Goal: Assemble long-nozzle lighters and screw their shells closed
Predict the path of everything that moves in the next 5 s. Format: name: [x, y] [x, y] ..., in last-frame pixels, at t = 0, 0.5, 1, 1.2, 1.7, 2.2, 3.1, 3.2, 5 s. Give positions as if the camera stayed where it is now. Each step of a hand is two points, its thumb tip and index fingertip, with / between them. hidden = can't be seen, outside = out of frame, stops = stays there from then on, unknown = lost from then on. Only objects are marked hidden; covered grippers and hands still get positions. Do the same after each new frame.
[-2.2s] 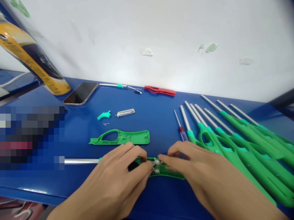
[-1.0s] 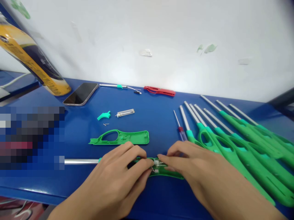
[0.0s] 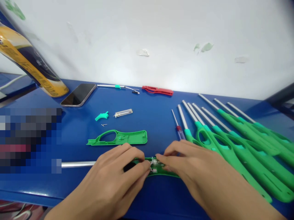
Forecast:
green shell half: [120, 138] [120, 138] [120, 138] [120, 138] [120, 138] [121, 138] [138, 151] [138, 147] [146, 168]
left hand: [144, 167]/[151, 171] [139, 169]/[150, 173] [141, 169]/[151, 173] [141, 167]/[151, 171] [124, 156]/[139, 151] [107, 144]/[109, 134] [111, 148]/[125, 140] [113, 149]/[126, 140] [108, 158]/[129, 161]
right hand: [175, 166]/[157, 168] [176, 163]/[159, 168] [177, 166]/[159, 170] [176, 164]/[159, 169] [179, 148]/[161, 147] [183, 146]/[163, 141] [196, 154]/[158, 143] [189, 156]/[157, 144] [168, 167]/[157, 159]

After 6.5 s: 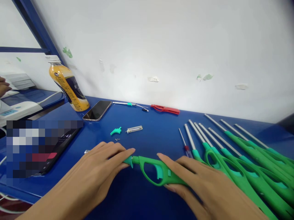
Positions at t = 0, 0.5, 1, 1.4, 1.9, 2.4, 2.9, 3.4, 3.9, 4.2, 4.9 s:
green lighter body with metal nozzle: [152, 170] [153, 172] [152, 177] [149, 184] [152, 177] [149, 180] [148, 173] [143, 168] stops
green shell half: [167, 173] [170, 175] [169, 181] [168, 187] [169, 179] [162, 179] [159, 172] [153, 172] stops
small red-handled screwdriver: [186, 148] [186, 148] [186, 148] [186, 148] [186, 148] [186, 148] [186, 148] [186, 148] [184, 151] [180, 153] [180, 161]
left hand: [126, 162]/[136, 153] [118, 163]/[138, 157] [119, 167]/[139, 158] [110, 178]/[133, 166] [115, 167]/[141, 158] [136, 177]/[142, 177] [133, 174]/[141, 163] [121, 146]/[125, 142] [116, 139]/[115, 143] [115, 139]/[112, 143] [123, 142]/[119, 150]
right hand: [174, 183]/[160, 157] [182, 187]/[164, 162] [179, 191]/[162, 165] [172, 192]/[154, 166] [171, 183]/[158, 160] [171, 188]/[162, 174] [170, 176]/[162, 172] [188, 165]/[173, 154] [195, 162]/[180, 155] [201, 171]/[180, 158] [200, 175]/[182, 168]

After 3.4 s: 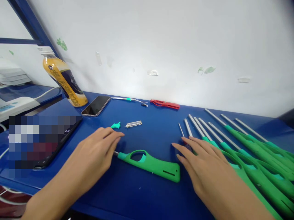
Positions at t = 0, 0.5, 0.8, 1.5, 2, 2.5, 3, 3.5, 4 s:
small red-handled screwdriver: [184, 139] [182, 144] [179, 147] [179, 154] [181, 148] hidden hidden hidden hidden
tiny screw: [116, 134] [116, 135] [116, 134] [122, 135] [124, 133] [134, 150] [130, 146] [128, 142] [126, 142]
left hand: [119, 141]/[124, 137] [114, 134]/[114, 138] [113, 134]/[111, 138] [121, 136]/[118, 145] [125, 132]/[117, 157] [133, 140]/[132, 149] [132, 139]/[131, 150] [131, 137]/[130, 148] [131, 137]/[129, 146]
right hand: [187, 159]/[171, 148] [193, 156]/[178, 148] [199, 164]/[178, 152] [198, 168]/[180, 161] [202, 154]/[183, 147] [202, 154]/[187, 151] [200, 153]/[187, 147] [199, 158]/[178, 155] [195, 163]/[174, 165]

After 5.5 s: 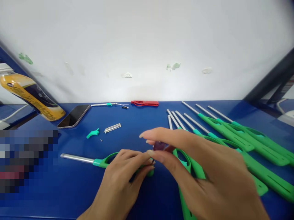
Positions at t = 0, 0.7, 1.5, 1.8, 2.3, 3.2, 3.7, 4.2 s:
green lighter body with metal nozzle: [115, 163] [112, 167] [110, 170] stops
small red-handled screwdriver: [158, 147] [153, 147] [141, 153] [140, 154] [142, 153] [142, 154] [140, 154] [145, 152]
left hand: [147, 160]/[155, 160] [136, 170]/[146, 164] [136, 173]/[147, 163] [136, 174]/[147, 164] [135, 172]/[147, 162] stops
right hand: [161, 147]/[142, 137] [158, 142]/[141, 131] [149, 148]/[134, 136] [154, 148]/[133, 138] [152, 149]/[137, 137] [153, 150]/[133, 142] [150, 154]/[132, 140] [154, 152]/[137, 145]

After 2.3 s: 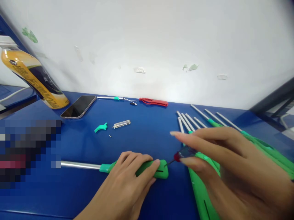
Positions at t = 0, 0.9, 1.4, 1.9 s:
right hand: [185, 153]/[174, 140] [188, 155]/[171, 144] [185, 159]/[169, 142] [185, 157]/[173, 148]

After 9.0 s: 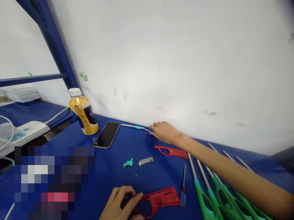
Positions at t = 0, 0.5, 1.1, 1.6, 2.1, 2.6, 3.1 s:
red shell half: hidden hidden [164, 210] [157, 208] [156, 196] [155, 203] [157, 199]
metal nozzle tube with teal collar and wires: [138, 127] [141, 129] [146, 175] outside outside [124, 215] [120, 210]
right hand: [153, 138]/[151, 130] [147, 136]/[146, 129] [159, 172]/[156, 169] outside/[149, 184] [163, 205]/[158, 187] outside/[142, 201] [165, 212]/[156, 193]

